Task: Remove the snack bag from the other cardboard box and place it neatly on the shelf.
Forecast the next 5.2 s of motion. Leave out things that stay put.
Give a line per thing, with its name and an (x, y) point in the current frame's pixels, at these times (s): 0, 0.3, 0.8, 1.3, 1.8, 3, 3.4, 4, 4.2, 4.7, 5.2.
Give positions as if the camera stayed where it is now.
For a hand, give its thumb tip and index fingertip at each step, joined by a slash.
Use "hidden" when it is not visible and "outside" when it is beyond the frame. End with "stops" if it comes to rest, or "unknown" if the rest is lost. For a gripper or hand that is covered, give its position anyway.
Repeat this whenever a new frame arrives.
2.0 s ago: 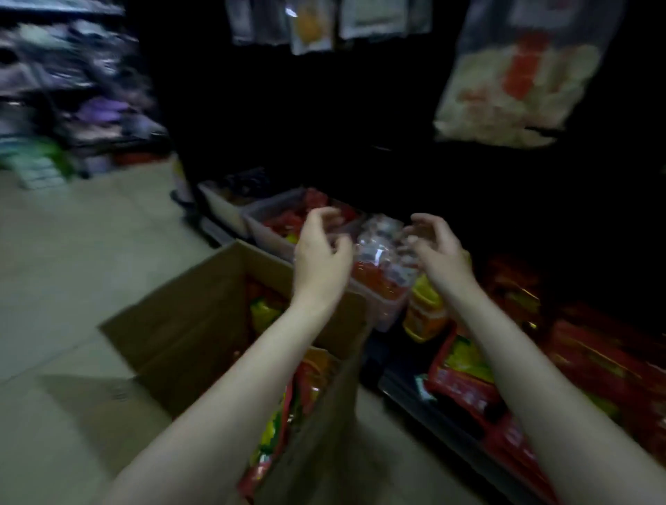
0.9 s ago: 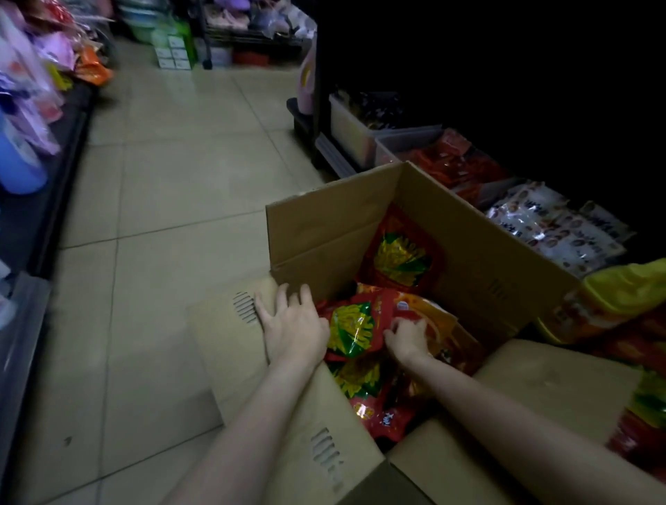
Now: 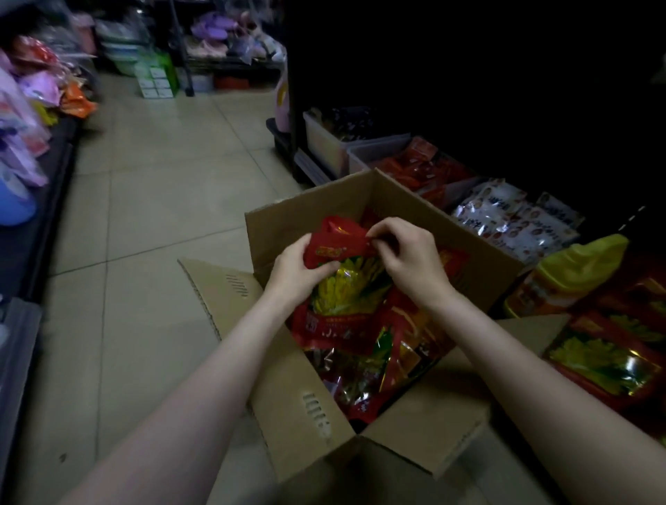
red scallion snack bag: (343, 286) (404, 229) outside (645, 343) (625, 353) (620, 327) outside stops
red scallion snack bag: hidden (473, 229) outside outside outside outside (594, 362) (620, 354) (598, 345) stops
bunch of red scallion snack bags: hidden hidden hidden hidden hidden hidden hidden hidden (366, 343) (366, 343) (354, 353)
left hand: (341, 263)/(330, 237) (392, 177)/(391, 158) outside (637, 294)/(643, 301) (614, 360)/(608, 307) (545, 376)/(599, 341) (557, 413)/(582, 359) (577, 377)/(594, 337) (611, 318)/(622, 279) (329, 250)/(324, 219) (295, 308)/(287, 292)
right hand: (374, 240)/(366, 237) (471, 160)/(465, 154) outside outside outside outside (635, 379)/outside outside outside (386, 204)/(382, 184) (370, 354)/(371, 300)

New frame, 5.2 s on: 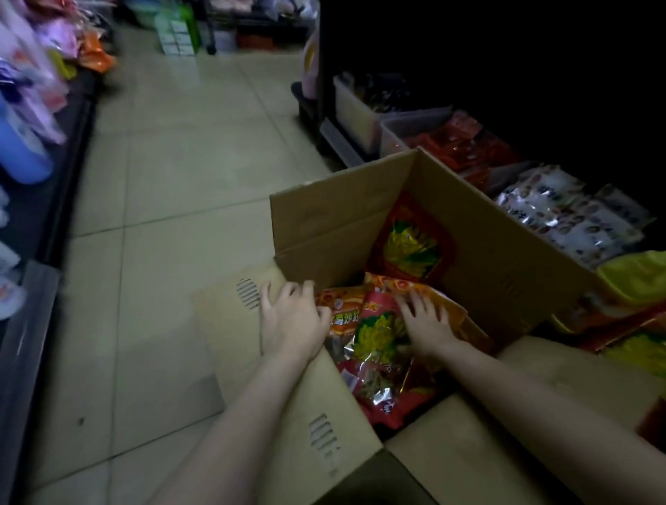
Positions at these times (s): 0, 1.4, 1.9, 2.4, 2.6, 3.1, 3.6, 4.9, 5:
open cardboard box: (395, 323) (339, 278) stops
bunch of red scallion snack bags: (380, 349) (522, 220) outside outside outside outside outside outside (656, 389)
left hand: (321, 297)/(311, 278) (420, 196)/(425, 216) outside outside outside outside (616, 391)/(619, 325) (609, 391)/(663, 339) (599, 400)/(653, 351)
right hand: (395, 350)/(400, 291) outside/(633, 177) unknown

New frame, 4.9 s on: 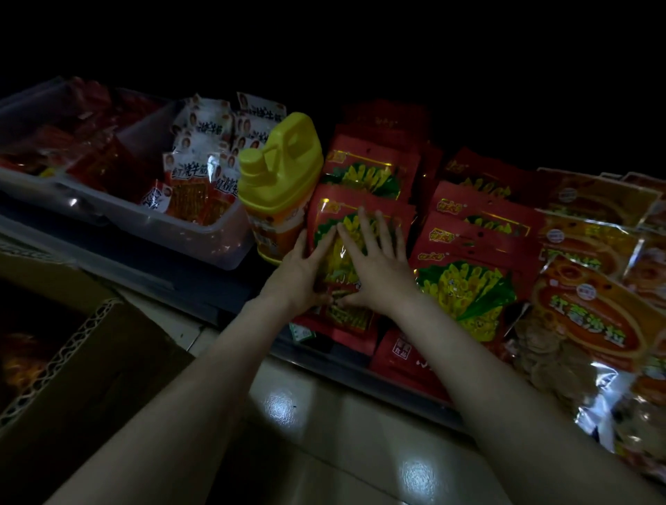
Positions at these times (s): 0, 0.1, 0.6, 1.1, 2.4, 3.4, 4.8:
open cardboard box: (78, 375) (78, 375) (78, 375) (78, 375) (199, 355) (169, 376) (169, 376)
bunch of red scallion snack bags: (352, 260) (348, 273) (347, 278) stops
left hand: (330, 299)/(331, 223) (328, 312)/(328, 241) (350, 327)/(355, 259) (253, 158)/(233, 80) outside unknown
right hand: (335, 300)/(340, 218) (333, 310)/(335, 233) (410, 341)/(424, 261) (356, 205)/(393, 92) (40, 429)/(44, 421) unknown

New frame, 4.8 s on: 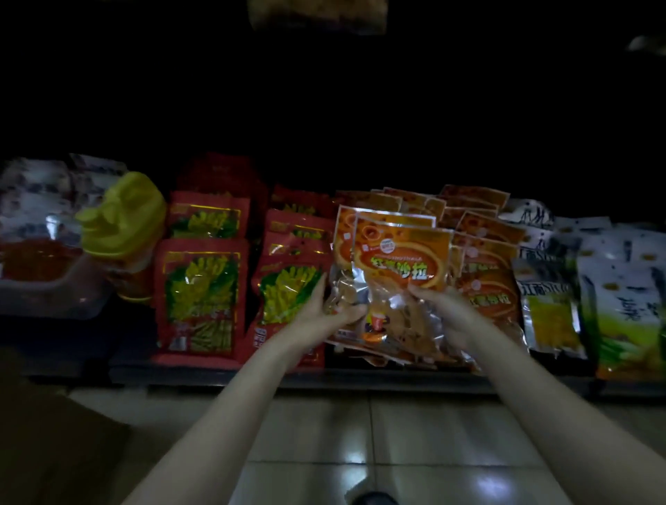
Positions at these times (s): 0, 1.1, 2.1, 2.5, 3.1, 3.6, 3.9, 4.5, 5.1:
open cardboard box: (52, 437) (52, 437) (52, 437) (52, 437) (46, 431) (96, 414) (45, 431) (1, 442) (1, 442)
bunch of orange snack bags: (395, 283) (365, 288) (359, 300) (360, 315) stops
orange sweet potato snack bag: hidden hidden hidden hidden hidden outside outside outside (497, 246)
orange sweet potato snack bag: hidden hidden hidden hidden hidden outside outside hidden (357, 250)
left hand: (369, 306)/(337, 266) (367, 312)/(339, 280) (339, 318)/(330, 269) (140, 239)/(116, 172) outside outside outside unknown
right hand: (403, 289)/(404, 285) (357, 320)/(393, 270) (348, 343)/(382, 277) (242, 233)/(259, 161) outside outside outside outside (468, 241)/(474, 230)

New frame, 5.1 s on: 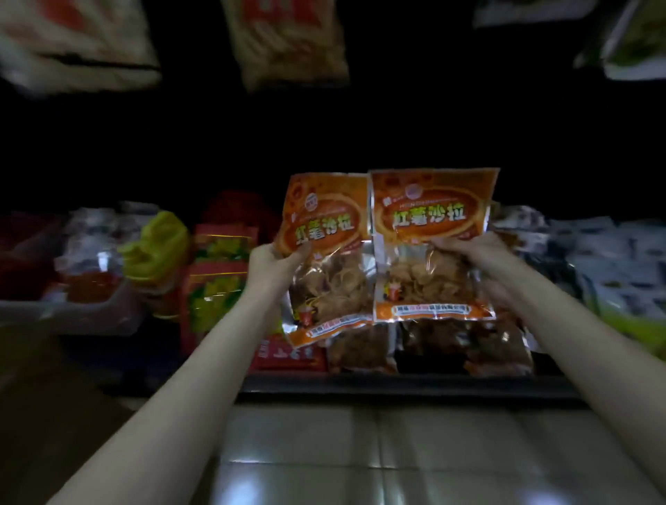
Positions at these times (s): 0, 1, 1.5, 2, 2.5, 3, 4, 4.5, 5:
bunch of orange snack bags: (359, 349) (359, 349) (359, 349) (359, 349) (359, 349) (359, 349) (350, 310) (350, 320) (350, 320)
orange sweet potato snack bag: (432, 245) (434, 309) (432, 287) (429, 261) stops
orange sweet potato snack bag: (328, 258) (374, 297) (441, 292) (428, 328) (419, 316) (415, 300) (421, 317) stops
left hand: (313, 242)/(312, 249) (365, 283)/(363, 284) (429, 279)/(427, 280) (417, 341)/(398, 291) (416, 352)/(406, 300) (409, 364)/(403, 302) (366, 367)/(368, 314) (101, 257)/(105, 213) outside
right hand: (427, 245)/(433, 235) (428, 347)/(429, 306) (455, 305)/(456, 284) (433, 343)/(460, 307) (420, 336)/(443, 318) (417, 324)/(444, 297) (411, 365)/(403, 324) (224, 251)/(228, 210) outside

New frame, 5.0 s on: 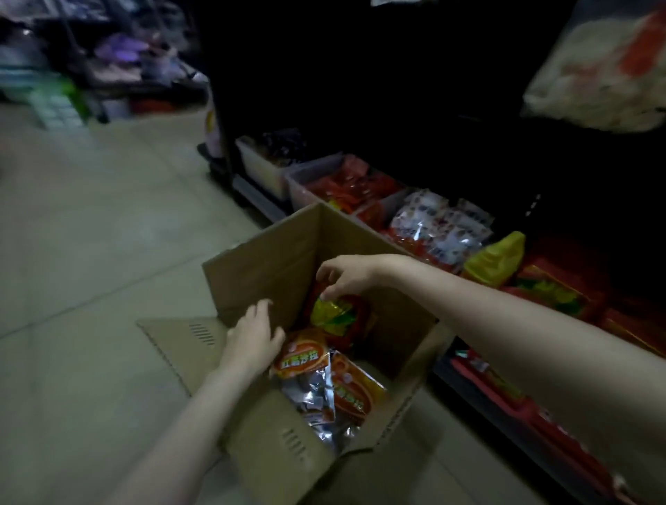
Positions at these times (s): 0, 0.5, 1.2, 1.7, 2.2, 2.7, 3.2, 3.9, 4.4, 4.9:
open cardboard box: (307, 344) (325, 338) (327, 342) (327, 326) stops
bunch of orange snack bags: (317, 385) (314, 379) (308, 354) (415, 242) outside outside outside outside outside outside
left hand: (281, 324)/(270, 300) (277, 341)/(266, 327) (280, 342)/(271, 323) (387, 220)/(388, 199) outside outside outside outside outside (593, 336)/(609, 305)
right hand: (320, 294)/(318, 274) (334, 388)/(330, 350) (312, 334)/(314, 334) (408, 185)/(412, 178) outside outside outside outside outside outside

